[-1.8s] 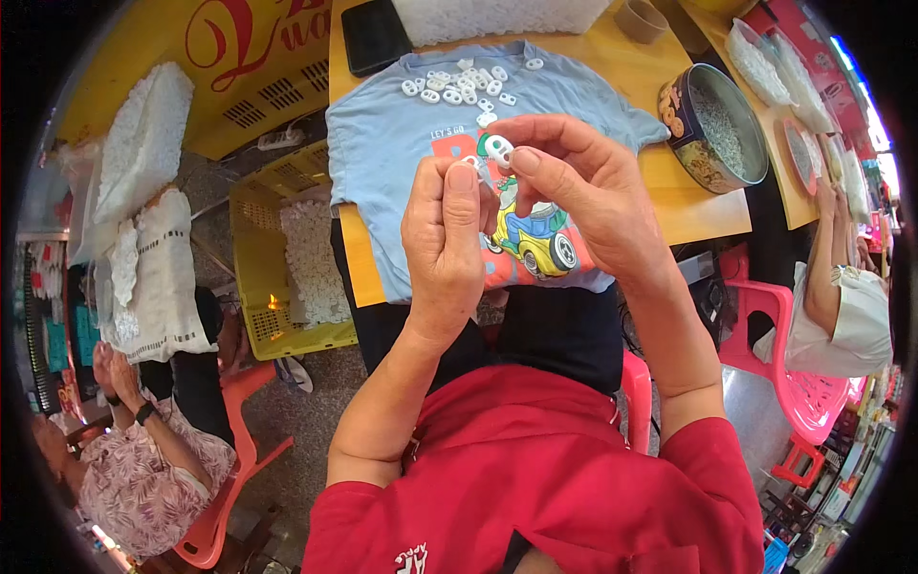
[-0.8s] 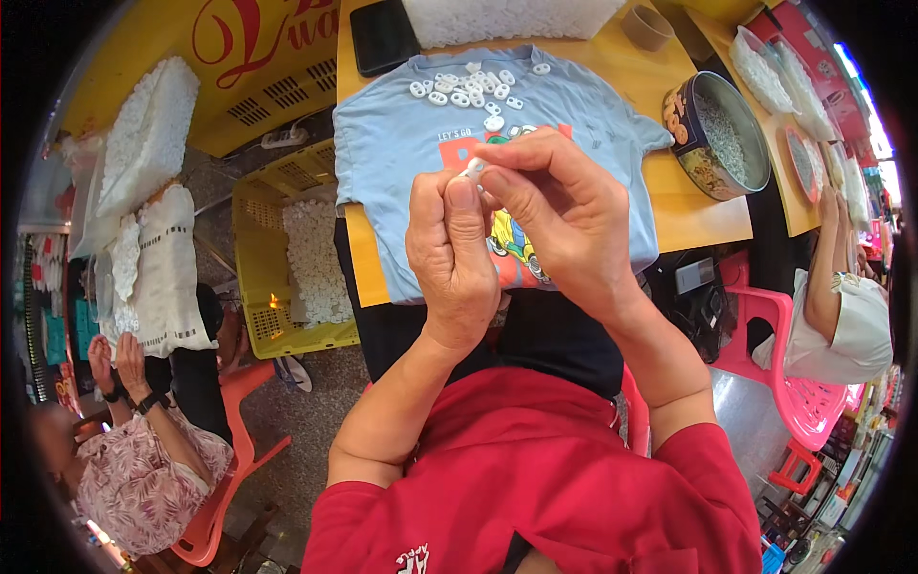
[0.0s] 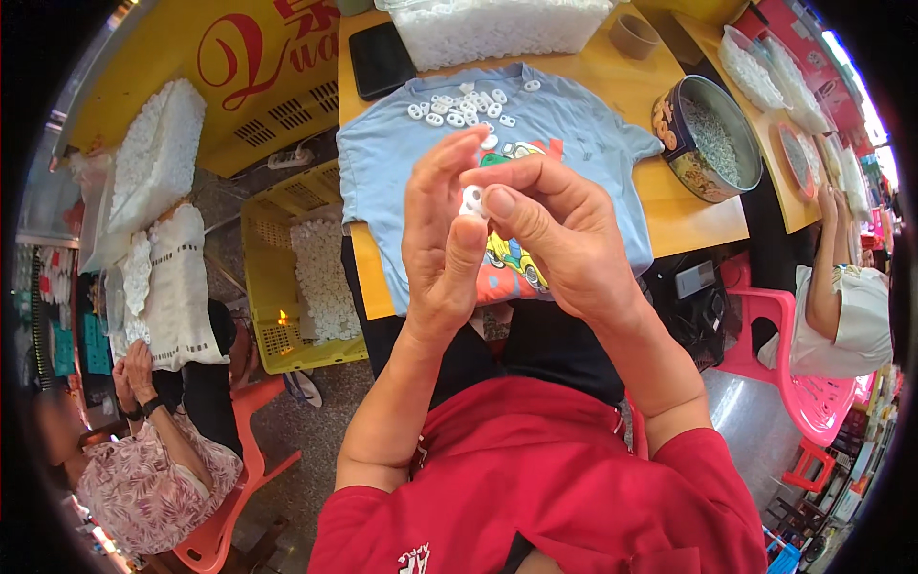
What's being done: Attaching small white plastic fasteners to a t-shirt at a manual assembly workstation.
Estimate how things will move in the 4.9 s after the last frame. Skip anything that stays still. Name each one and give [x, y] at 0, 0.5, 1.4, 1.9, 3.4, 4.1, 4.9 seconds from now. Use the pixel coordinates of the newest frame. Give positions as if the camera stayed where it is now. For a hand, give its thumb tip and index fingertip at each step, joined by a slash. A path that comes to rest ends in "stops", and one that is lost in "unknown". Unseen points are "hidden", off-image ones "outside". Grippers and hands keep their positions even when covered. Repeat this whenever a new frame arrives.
white oval two-hole fastener shell: [473, 201] [469, 237] [256, 280] hidden hidden hidden hidden
small white plastic fastener insert: [486, 126] [486, 126] [486, 126] [486, 126] [485, 127] [517, 186] [530, 191]
left hand: [463, 212]/[455, 148] [479, 286]/[508, 170] [433, 170]/[448, 148] [417, 167]/[442, 166] [435, 171]/[447, 168] [499, 201]/[488, 181] [513, 210]/[504, 191]
right hand: [500, 197]/[473, 182] [493, 231]/[466, 213] [350, 137]/[332, 83] [604, 67]/[593, 66] [494, 133]/[492, 125] [523, 176]/[505, 177] [530, 196]/[510, 189]

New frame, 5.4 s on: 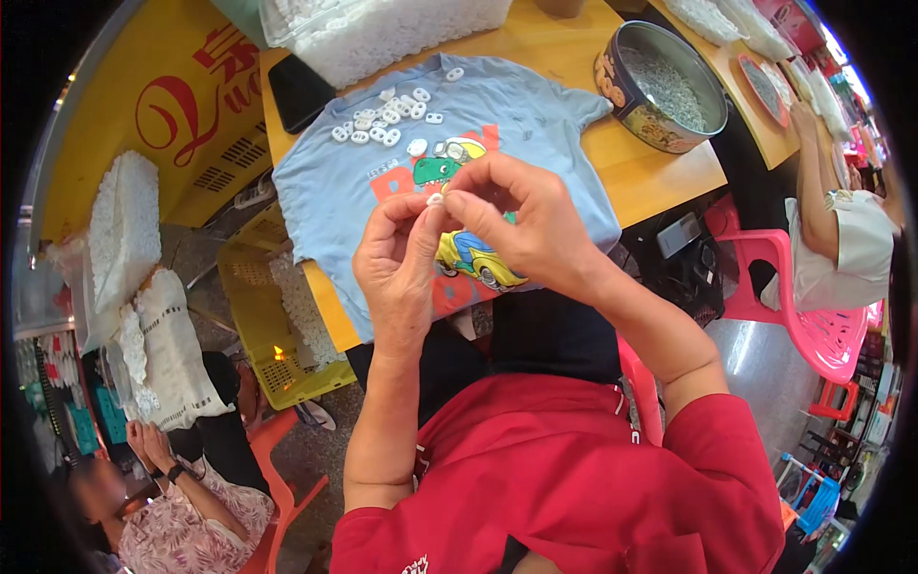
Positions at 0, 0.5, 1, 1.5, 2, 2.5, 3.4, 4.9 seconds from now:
small white plastic fastener insert: [435, 199] [452, 208] [421, 203] [423, 203] [426, 197] [449, 210] [448, 215] [442, 213]
tiny metal spring: hidden hidden [528, 137] [520, 139] [534, 117] [461, 199] stops
left hand: [432, 211]/[433, 201] [442, 220]/[444, 214] [412, 217]/[413, 213] [418, 220]/[414, 213] [423, 212]/[421, 208] [452, 224]/[450, 214] [453, 228]/[447, 216] [447, 224]/[444, 214]
right hand: [453, 205]/[458, 196] [474, 217]/[478, 202] [548, 146]/[545, 133] [533, 146]/[533, 133] [547, 121]/[534, 115] [480, 183]/[469, 191] [479, 201]/[471, 200] [477, 194]/[464, 197]

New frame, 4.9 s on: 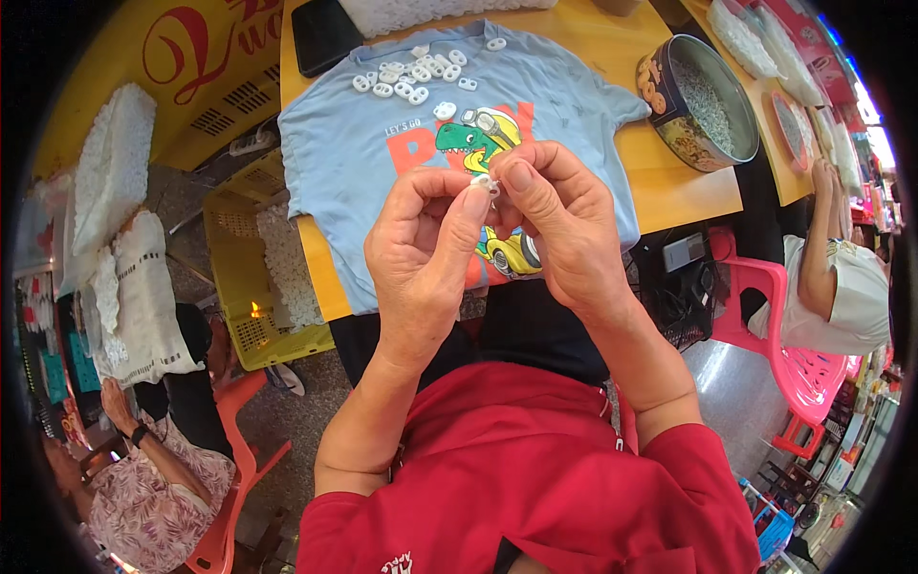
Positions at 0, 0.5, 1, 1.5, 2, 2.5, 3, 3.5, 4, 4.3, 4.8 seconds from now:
small white plastic fastener insert: [483, 182] [481, 181] [477, 182] [468, 171] [480, 175] [489, 186] [501, 194] [494, 196] [473, 177] [474, 177] [487, 185]
left hand: [478, 197]/[475, 184] [477, 197]/[473, 183] [477, 195]/[472, 184] [460, 181]/[463, 177] [473, 188]/[474, 179] [485, 195]/[484, 190] [498, 205]/[497, 204] [489, 202]/[488, 198] [467, 180]/[471, 183] [468, 185]/[472, 185] [481, 194]/[480, 190]
right hand: [518, 169]/[499, 171] [515, 170]/[498, 170] [501, 177]/[491, 178] [507, 165]/[486, 161] [503, 190]/[496, 176] [523, 193]/[525, 177] [525, 199]/[529, 194] [511, 202]/[516, 192] [507, 179]/[509, 174] [514, 171]/[520, 170] [507, 186]/[514, 181]

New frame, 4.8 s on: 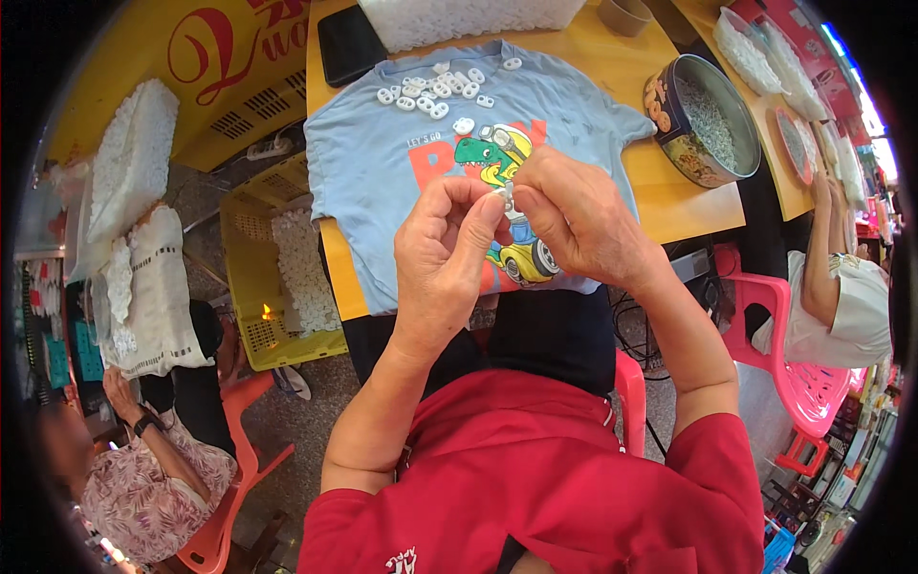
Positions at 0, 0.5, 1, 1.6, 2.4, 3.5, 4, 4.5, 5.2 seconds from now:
small white plastic fastener insert: [502, 195] [501, 196] [504, 197] [431, 165] [432, 164] hidden [450, 169] stops
white oval two-hole fastener shell: [512, 63] [512, 63] [512, 63] [512, 63] [504, 85] [467, 148] hidden hidden hidden
left hand: [497, 203]/[496, 200] [499, 203]/[498, 203] [500, 204]/[499, 203] [425, 170]/[430, 171] [427, 170]/[432, 171] unknown
right hand: [521, 196]/[527, 192] [519, 199]/[526, 194] [515, 203]/[519, 199] [534, 59]/[534, 50] [520, 82]/[500, 76] [488, 156]/[476, 131] [493, 158]/[478, 133] [504, 147]/[484, 127] [482, 170]/[476, 162]

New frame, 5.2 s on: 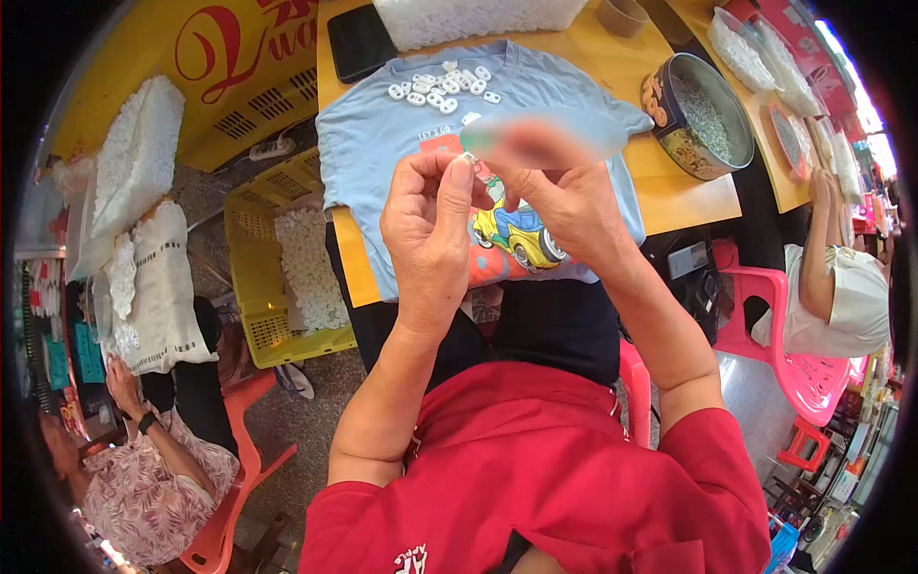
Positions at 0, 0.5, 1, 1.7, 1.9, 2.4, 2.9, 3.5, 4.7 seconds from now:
white oval two-hole fastener shell: hidden hidden [514, 148] [505, 151] [504, 151] [495, 150] [501, 146] [494, 153] [492, 148]
right hand: [493, 157]/[487, 151] [498, 155]/[484, 151] [537, 148]/[512, 131] [521, 162]/[510, 137] [518, 164]/[509, 140] [510, 163]/[503, 136] [513, 159]/[505, 135] [517, 154]/[492, 136] [513, 149]/[492, 133]

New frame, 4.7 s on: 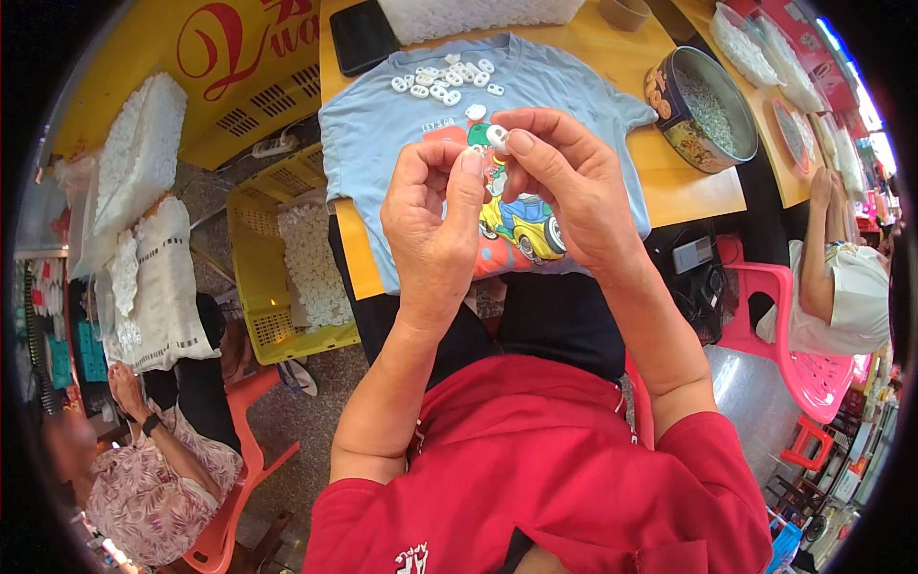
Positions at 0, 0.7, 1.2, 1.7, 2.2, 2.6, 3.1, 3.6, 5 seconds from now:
white oval two-hole fastener shell: [498, 138] [497, 142] [496, 147] [498, 142] [495, 141] [492, 139] [494, 137] [492, 138] [476, 144]
right hand: [519, 138]/[497, 123] [522, 140]/[496, 127] [520, 143]/[486, 132] [517, 146]/[501, 126] [512, 145]/[499, 125] [509, 144]/[494, 124] [512, 141]/[498, 123] [510, 143]/[495, 124] [494, 157]/[485, 131]

